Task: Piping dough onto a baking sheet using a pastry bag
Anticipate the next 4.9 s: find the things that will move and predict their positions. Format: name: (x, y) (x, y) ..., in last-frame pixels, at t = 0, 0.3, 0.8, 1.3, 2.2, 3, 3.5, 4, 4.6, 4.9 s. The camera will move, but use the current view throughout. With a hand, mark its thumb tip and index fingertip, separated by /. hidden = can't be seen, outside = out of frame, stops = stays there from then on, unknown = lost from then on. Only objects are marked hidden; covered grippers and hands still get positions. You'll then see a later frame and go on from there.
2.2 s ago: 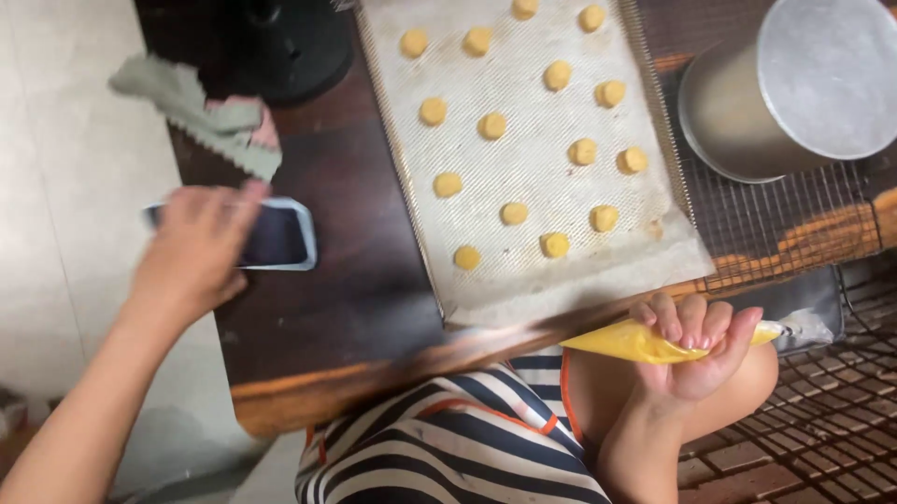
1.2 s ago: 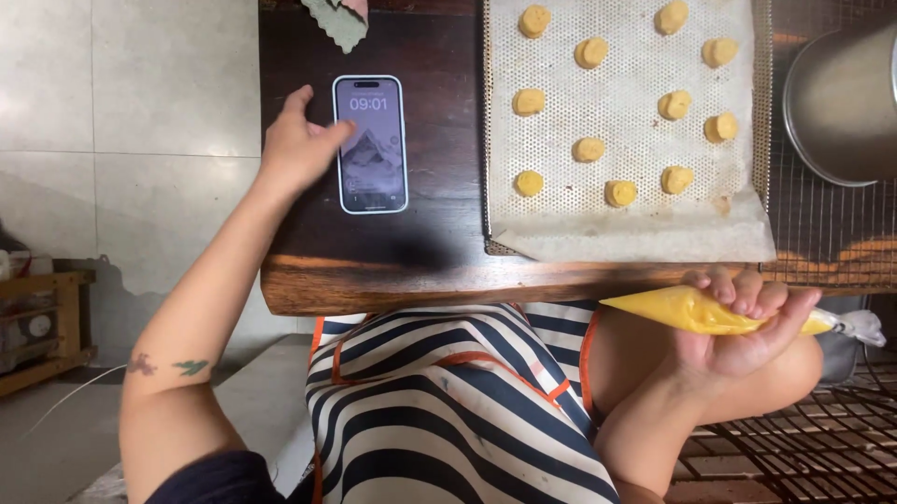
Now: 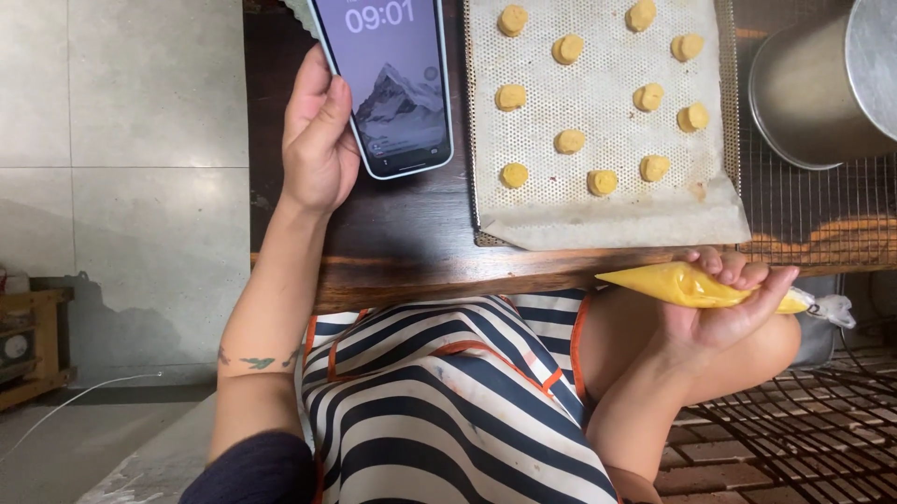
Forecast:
smartphone in light blue case: (385, 70) (384, 72) (391, 74) (387, 81) (356, 95) (331, 106) stops
yellow pastry bag: (698, 287) (696, 286) (697, 288) (696, 286) (781, 284) (805, 184) (804, 176) (798, 179) (804, 224) (786, 214)
left hand: (342, 82)/(352, 36) (339, 81)/(351, 40) (392, 144)/(342, 33) (348, 106)/(345, 35) (319, 83)/(326, 67) (299, 88)/(249, 64) (341, 90)/(312, 78) (323, 88)/(305, 94) (615, 193)/(643, 163) (645, 181)/(674, 151)
right hand: (794, 272)/(744, 292) (791, 273)/(741, 293) (792, 274)/(741, 292) (787, 272)/(740, 290) outside/(824, 298) (896, 176)/(814, 185) (893, 161)/(807, 178) (883, 162)/(798, 180) outside/(857, 256) (881, 248)/(833, 237)

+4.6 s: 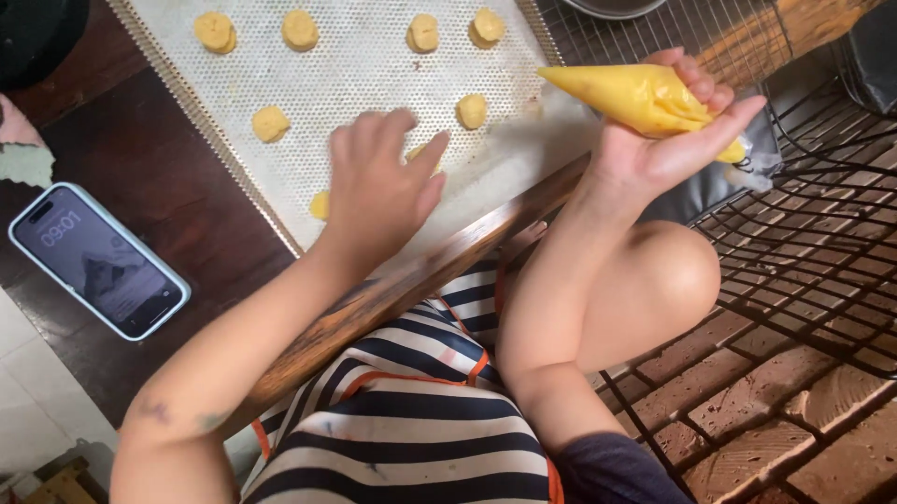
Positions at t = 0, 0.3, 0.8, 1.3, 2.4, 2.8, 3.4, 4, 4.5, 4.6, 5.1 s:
yellow pastry bag: (648, 101) (625, 99) (643, 105) (644, 105) (635, 107) (631, 104) (633, 105) (643, 108) (649, 92) (648, 91) (649, 69)
left hand: (437, 175)/(438, 136) (469, 137)/(473, 94) (484, 138)/(486, 98) (476, 124)/(479, 80) (483, 150)/(461, 92) (479, 132)/(484, 94) (483, 110)/(487, 89) (439, 83)/(437, 82) outside outside outside
right hand: (762, 103)/(712, 113) (735, 90)/(680, 103) (757, 109)/(701, 115) (758, 107)/(701, 113) (746, 104)/(688, 114) (747, 106)/(689, 112) (747, 104)/(691, 112) (758, 106)/(706, 115) (760, 90)/(710, 98) (761, 86)/(711, 96) (760, 57)/(709, 70)

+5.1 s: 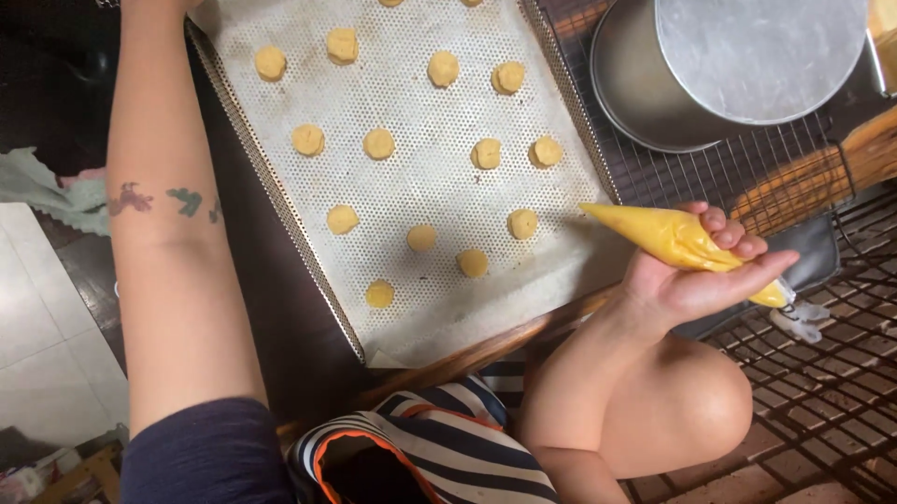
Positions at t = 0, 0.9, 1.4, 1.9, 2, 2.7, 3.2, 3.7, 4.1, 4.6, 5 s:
yellow pastry bag: (684, 241) (657, 271) (633, 285) (632, 285) (631, 282) (624, 289) stops
left hand: (240, 35)/(236, 49) (348, 237)/(335, 205) (522, 382)/(533, 369) (518, 381)/(535, 375) (517, 382)/(533, 378) (516, 377)/(535, 378) stops
right hand: (793, 259)/(742, 259) (766, 275)/(698, 270) (724, 283)/(655, 284) (725, 281)/(652, 280) (724, 281)/(651, 281) (712, 280)/(640, 290) (719, 282)/(643, 290) (705, 279)/(632, 291) stops

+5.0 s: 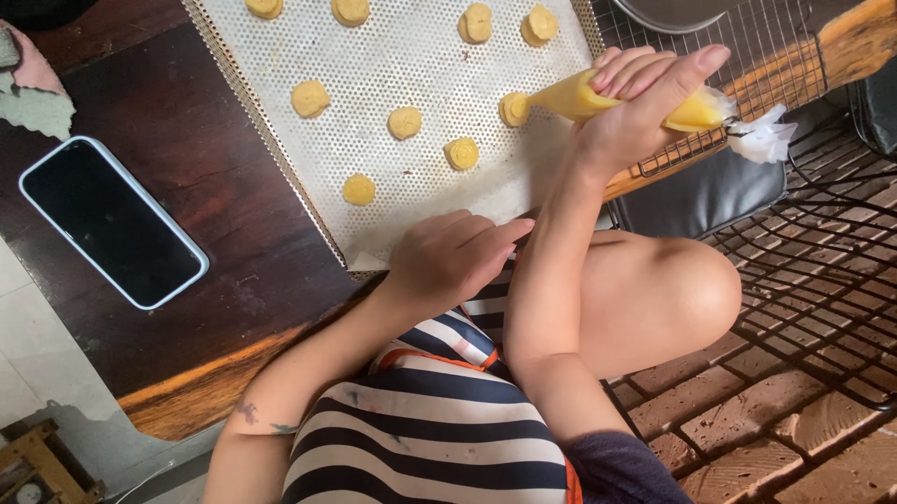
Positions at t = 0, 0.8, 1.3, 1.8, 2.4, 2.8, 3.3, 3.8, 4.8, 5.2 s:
yellow pastry bag: (619, 97) (606, 94) (623, 97) (649, 104) (652, 108) (640, 107) (628, 103) (620, 101) stops
left hand: (497, 236)/(521, 224) (494, 232)/(515, 218) (530, 195)/(506, 131) (549, 177)/(494, 106) (544, 165)/(485, 100) (541, 153)/(501, 93) (536, 160)/(494, 116) (519, 178)/(484, 141) (508, 172)/(482, 141) (507, 171)/(481, 144)
right hand: (714, 59)/(631, 101) (699, 49)/(620, 98) (741, 70)/(661, 102) (766, 88)/(683, 113) (767, 93)/(684, 118) (747, 83)/(660, 109) (718, 65)/(637, 101) (714, 62)/(632, 99) (700, 61)/(620, 104) (705, 61)/(628, 108)

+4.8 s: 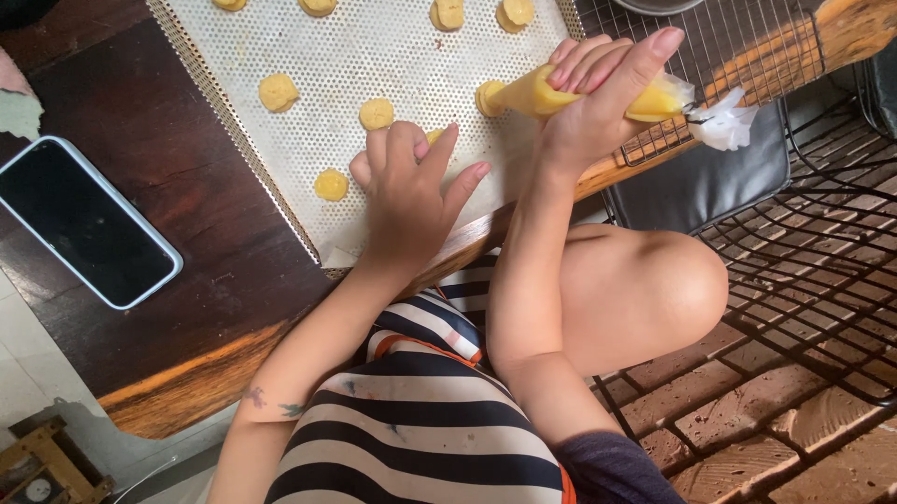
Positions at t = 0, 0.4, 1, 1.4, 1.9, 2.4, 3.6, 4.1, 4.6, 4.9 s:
yellow pastry bag: (586, 92) (591, 96) (600, 90) (588, 84) (576, 84) (571, 90) (605, 98) (499, 120) (460, 237) (421, 300)
left hand: (483, 167)/(456, 136) (482, 166)/(455, 138) (480, 167)/(455, 141) (479, 166)/(455, 139) (478, 168)/(452, 138) (476, 167)/(452, 138) (411, 121)/(389, 88) (495, 174)/(455, 42) (445, 227)/(396, 237) (352, 271)/(372, 281)
right hand: (672, 44)/(593, 93) (678, 44)/(601, 96) (692, 48)/(613, 91) (687, 38)/(608, 84) (668, 35)/(590, 83) (656, 35)/(582, 92) (693, 52)/(617, 98) (479, 99)/(501, 78) (429, 263)/(430, 225) (391, 293)/(391, 243)

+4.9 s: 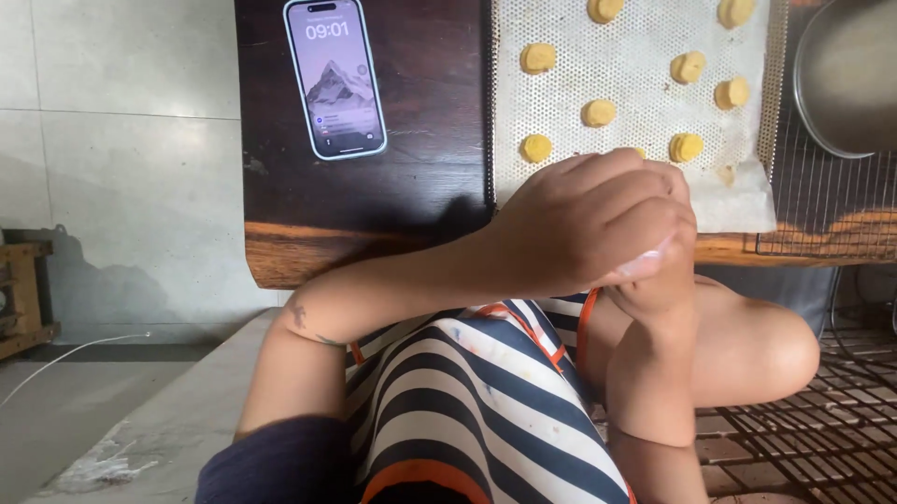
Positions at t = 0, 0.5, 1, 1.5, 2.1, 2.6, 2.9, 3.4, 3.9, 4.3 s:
smartphone in light blue case: (335, 77) (335, 77) (335, 77) (335, 77) (335, 77) (335, 77) (335, 77) (324, 62) (332, 54) (370, 43)
yellow pastry bag: (642, 263) (582, 287) (553, 309) (592, 277) (635, 242) (678, 229) (765, 259) (738, 256) (560, 162) (559, 169)
left hand: (656, 206)/(657, 222) (616, 278)/(588, 285) (617, 252)/(568, 265) (567, 282)/(522, 265) outside outside (368, 98)/(241, 32) (308, 50)/(268, 46) (294, 69)/(303, 54) (324, 76)/(334, 43)
right hand: (582, 255)/(592, 219) (555, 295)/(550, 294) (539, 285)/(532, 289) (515, 260)/(500, 266) (652, 206)/(617, 229) (752, 202)/(726, 213) (843, 247)/(824, 248) (690, 221)/(708, 212) (545, 195)/(596, 110) (545, 197)/(583, 124)

